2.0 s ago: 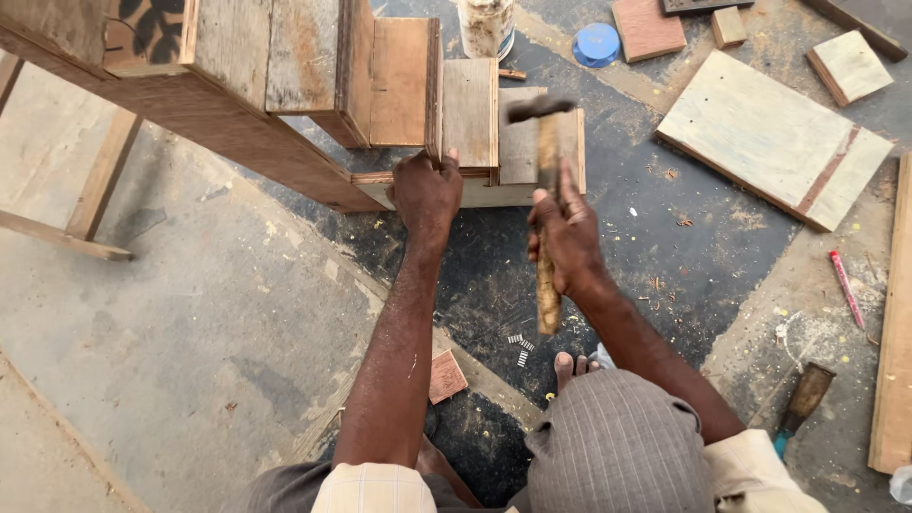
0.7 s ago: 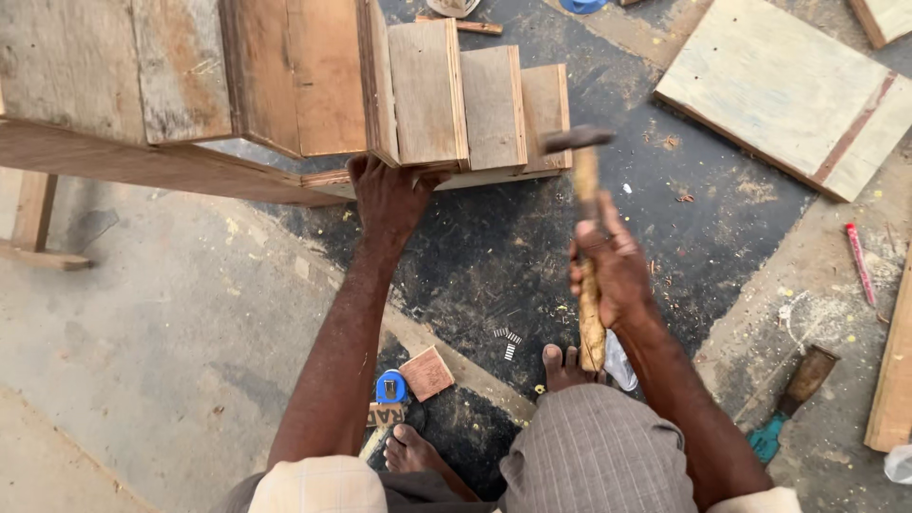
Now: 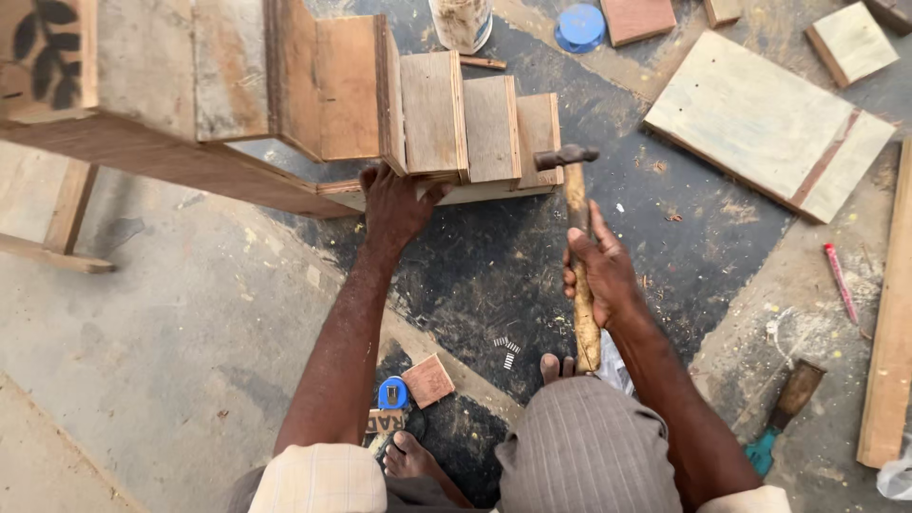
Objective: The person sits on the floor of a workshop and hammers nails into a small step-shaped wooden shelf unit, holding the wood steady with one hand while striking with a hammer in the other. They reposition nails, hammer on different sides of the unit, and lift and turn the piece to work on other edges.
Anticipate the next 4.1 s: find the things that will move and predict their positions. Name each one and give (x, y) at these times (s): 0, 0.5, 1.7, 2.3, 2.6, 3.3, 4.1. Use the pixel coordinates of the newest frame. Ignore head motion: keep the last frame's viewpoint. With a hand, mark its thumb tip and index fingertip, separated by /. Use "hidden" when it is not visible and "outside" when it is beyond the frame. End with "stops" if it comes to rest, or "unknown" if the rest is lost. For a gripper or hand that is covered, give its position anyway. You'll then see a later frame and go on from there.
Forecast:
hammer with wooden handle: (580, 245) (547, 215) (537, 320) (530, 324) (524, 325) (560, 241) (537, 139)
step-shaped wooden shelf unit: (302, 114) (296, 119) (294, 116) (296, 114) (293, 104) (290, 104) (284, 105)
left hand: (447, 189)/(426, 169) (424, 142)/(419, 165) (420, 179)/(398, 131) (423, 132)/(421, 152) (425, 130)/(416, 136) (418, 134)/(409, 149) (413, 137)/(401, 148)
right hand: (568, 237)/(589, 204) (530, 224)/(563, 178) (539, 336)/(544, 304) (534, 346)/(540, 325) (522, 234)/(529, 235) (550, 249)/(571, 206) (520, 146)/(543, 94)

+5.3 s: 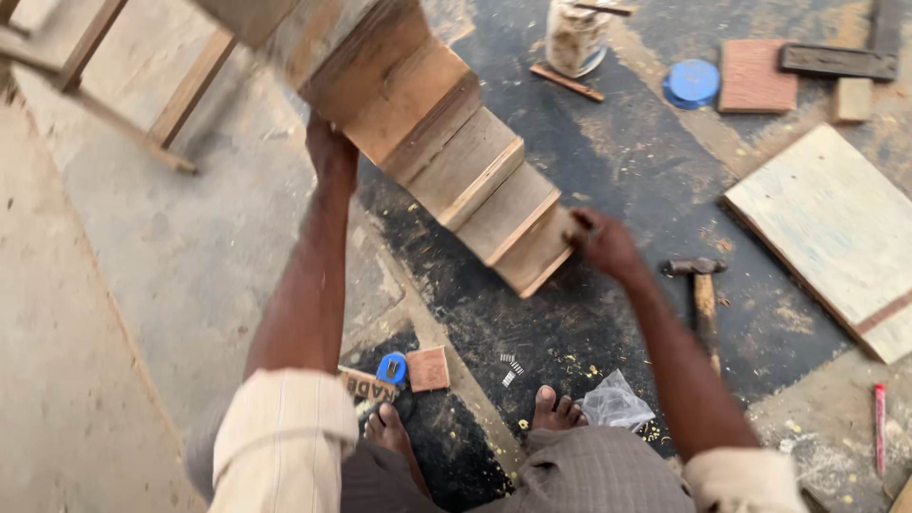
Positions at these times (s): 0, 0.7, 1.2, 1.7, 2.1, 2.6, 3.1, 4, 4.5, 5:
hammer with wooden handle: (705, 316) (705, 316) (710, 304) (715, 292) (550, 243) (511, 152) (637, 286) (660, 396) stops
step-shaped wooden shelf unit: (392, 107) (416, 115) (430, 107) (446, 109) (451, 110) (444, 113) (441, 109) (414, 104) (391, 96) (401, 106)
left hand: (350, 105)/(333, 83) (426, 188)/(399, 161) (468, 219)/(392, 162) (485, 208)/(417, 145) (486, 206)/(418, 144) (477, 210)/(411, 145) (456, 198)/(414, 138) (413, 187)/(410, 168) (398, 193)/(387, 164) (412, 161)/(404, 158)
right hand: (569, 228)/(574, 206) (470, 214)/(447, 171) (643, 234)/(659, 210) (718, 280)/(738, 270) (603, 247)/(590, 218) (564, 190)/(569, 177) (649, 276)/(667, 254) (567, 241)/(569, 209) (414, 244)/(404, 214) (462, 200)/(421, 107)

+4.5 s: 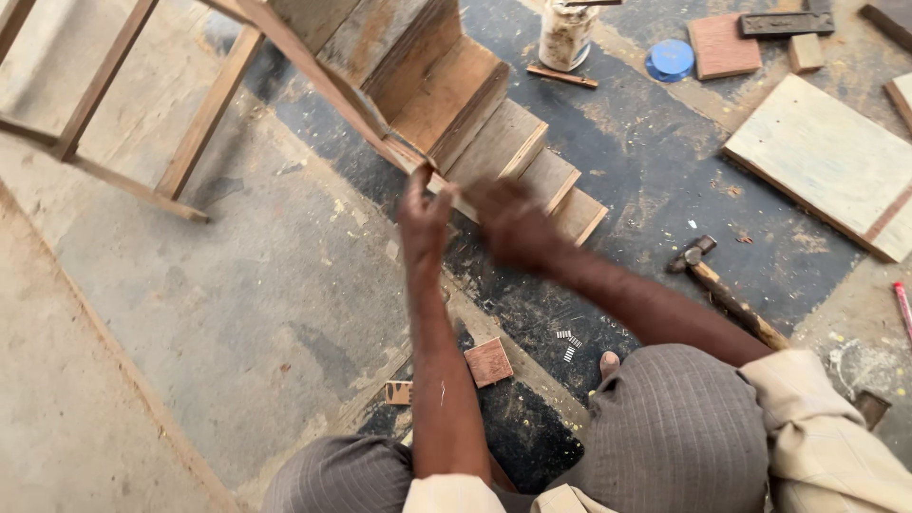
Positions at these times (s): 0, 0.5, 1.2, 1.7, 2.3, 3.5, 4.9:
step-shaped wooden shelf unit: (420, 100) (430, 107) (416, 101) (409, 82) (422, 89) (459, 102) (460, 49)
left hand: (446, 184)/(425, 162) (451, 154)/(439, 155) (311, 168)/(308, 152) outside (232, 7)/outside (441, 244)/(426, 216) (429, 270)/(414, 253)
right hand: (467, 230)/(454, 202) (502, 183)/(461, 99) (571, 271)/(578, 271) (567, 252)/(571, 213) (594, 255)/(594, 219) (468, 102)/outside (424, 150)/(435, 135)

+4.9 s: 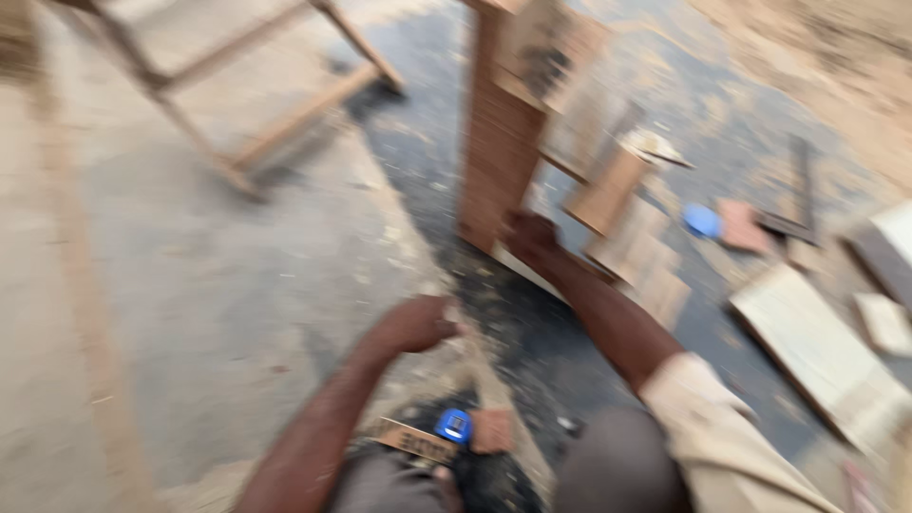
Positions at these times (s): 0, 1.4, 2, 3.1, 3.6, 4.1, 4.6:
step-shaped wooden shelf unit: (563, 164) (598, 247) (604, 207) stops
left hand: (465, 332)/(450, 312) (460, 335)/(448, 304) (487, 276)/(494, 265) (442, 205)/(443, 209) (462, 195)/(463, 187) (435, 162)/(443, 160) (469, 173)/(468, 157)
right hand: (493, 227)/(502, 218) (518, 320)/(511, 288) (501, 285)/(491, 279) (347, 339)/(320, 273) (372, 264)/(353, 202) (433, 193)/(434, 177) (513, 150)/(463, 179)

